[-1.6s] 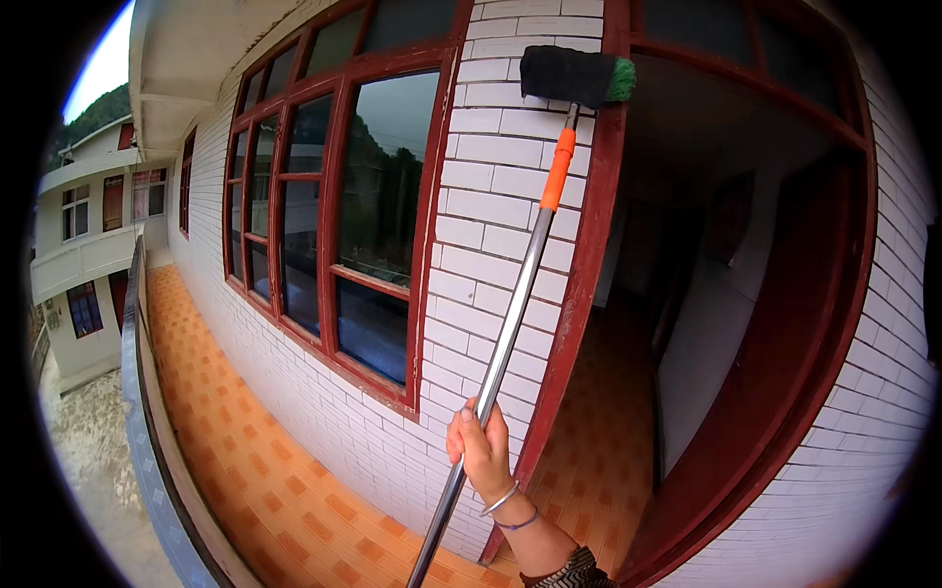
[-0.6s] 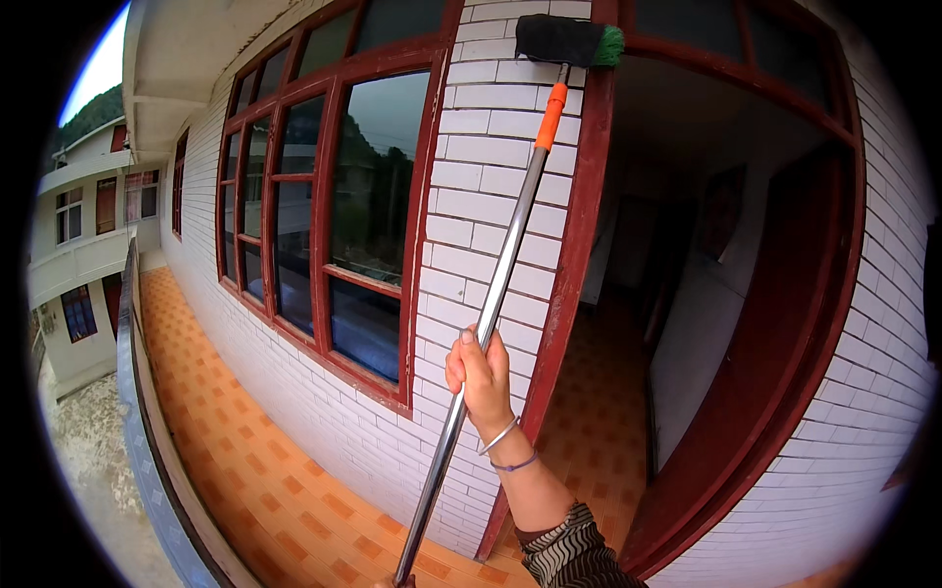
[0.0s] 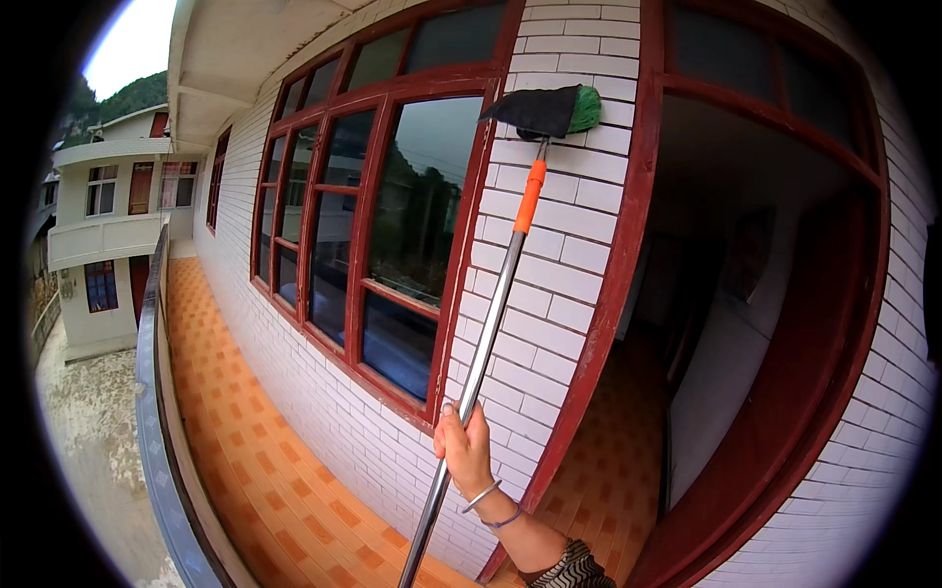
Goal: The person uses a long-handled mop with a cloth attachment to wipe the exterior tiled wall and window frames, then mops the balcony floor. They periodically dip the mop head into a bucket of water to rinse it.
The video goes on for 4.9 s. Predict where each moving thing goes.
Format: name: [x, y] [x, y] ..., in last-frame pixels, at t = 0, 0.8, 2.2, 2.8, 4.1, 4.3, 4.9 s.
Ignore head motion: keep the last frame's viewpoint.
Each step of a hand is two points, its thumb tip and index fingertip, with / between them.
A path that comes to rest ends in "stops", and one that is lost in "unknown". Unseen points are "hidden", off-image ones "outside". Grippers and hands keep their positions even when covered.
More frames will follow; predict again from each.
long-handled mop with green head and orange grips: [497, 309] [445, 242] [462, 152] [540, 196] [550, 345] [493, 375] [516, 333]
dark grey cloth: [536, 112] [478, 62] outside outside [576, 156] [499, 215] [511, 170]
left hand: outside [370, 563]/[362, 568] [413, 319]/[415, 340] [420, 480]/[410, 495] [467, 400]/[475, 393] [518, 310]/[510, 318] [539, 250]/[533, 257]
right hand: [447, 408]/[449, 418] [417, 292]/[421, 300] [482, 116]/[488, 123] [487, 275]/[496, 269] [436, 511]/[449, 509] [429, 536]/[438, 535] [449, 528]/[452, 531]

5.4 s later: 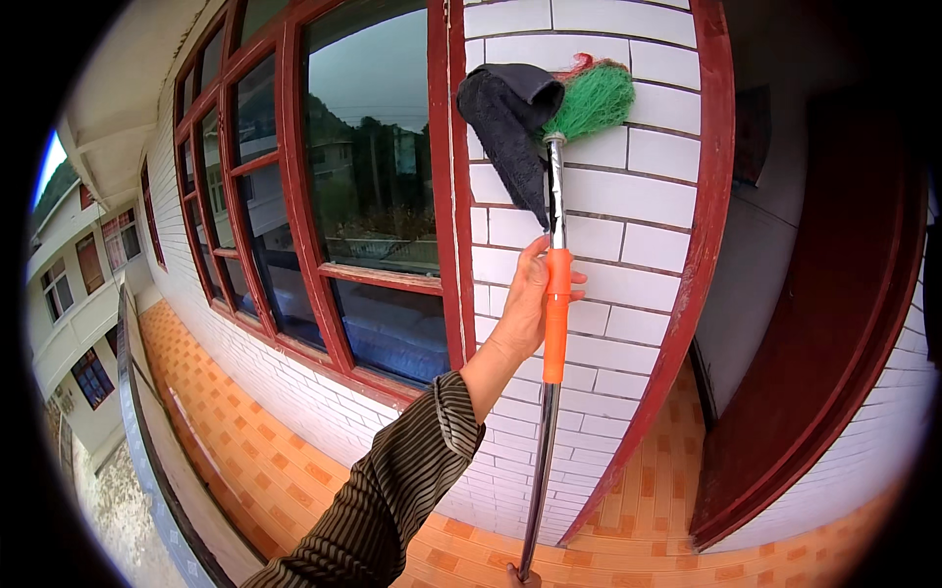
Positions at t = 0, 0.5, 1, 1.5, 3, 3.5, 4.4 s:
long-handled mop with green head and orange grips: [552, 379] [570, 436] [562, 445] [502, 484] [554, 409] [560, 391] [541, 276]
dark grey cloth: [508, 125] [514, 192] [551, 248] [447, 248] [542, 131] [533, 111] [489, 18]
left hand: [524, 257]/[537, 245] [490, 173]/[463, 145] [534, 218]/[553, 195] [505, 85]/[496, 84] [572, 317]/[549, 285] [576, 297]/[551, 266] [543, 186]/[520, 162]
right hand: [511, 569]/[512, 581] outside [517, 573]/[516, 580] outside [519, 536]/[520, 546] [526, 531]/[530, 548] [520, 471]/[530, 484]

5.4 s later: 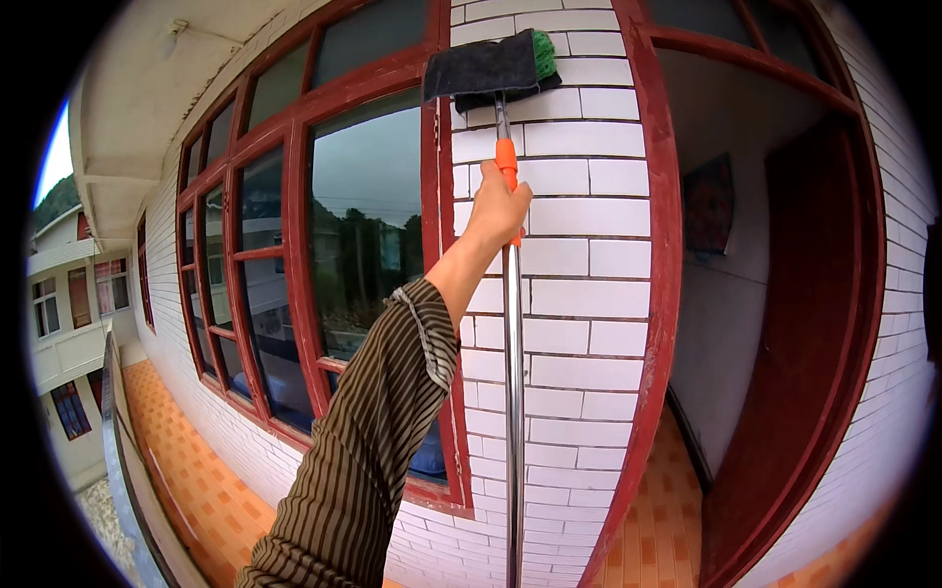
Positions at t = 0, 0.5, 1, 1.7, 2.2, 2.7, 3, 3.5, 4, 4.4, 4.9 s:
long-handled mop with green head and orange grips: [512, 301] [523, 397] [513, 290] [579, 274] [581, 501] [577, 388] [580, 472] outside outside outside outside
dark grey cloth: [483, 71] [485, 112] outside [550, 10] [568, 270] [536, 132] [529, 238] [513, 439] [519, 475] outside outside
left hand: [531, 188]/[507, 177] [538, 304]/[530, 300] [538, 195]/[504, 174] [589, 351]/[576, 331] outside [608, 542]/[597, 529] [606, 562]/[595, 542] [577, 532]/[572, 534] [572, 553]/[564, 551] [494, 507]/[490, 509] outside
right hand: outside outside [481, 568]/[488, 574] outside outside outside outside outside outside outside outside

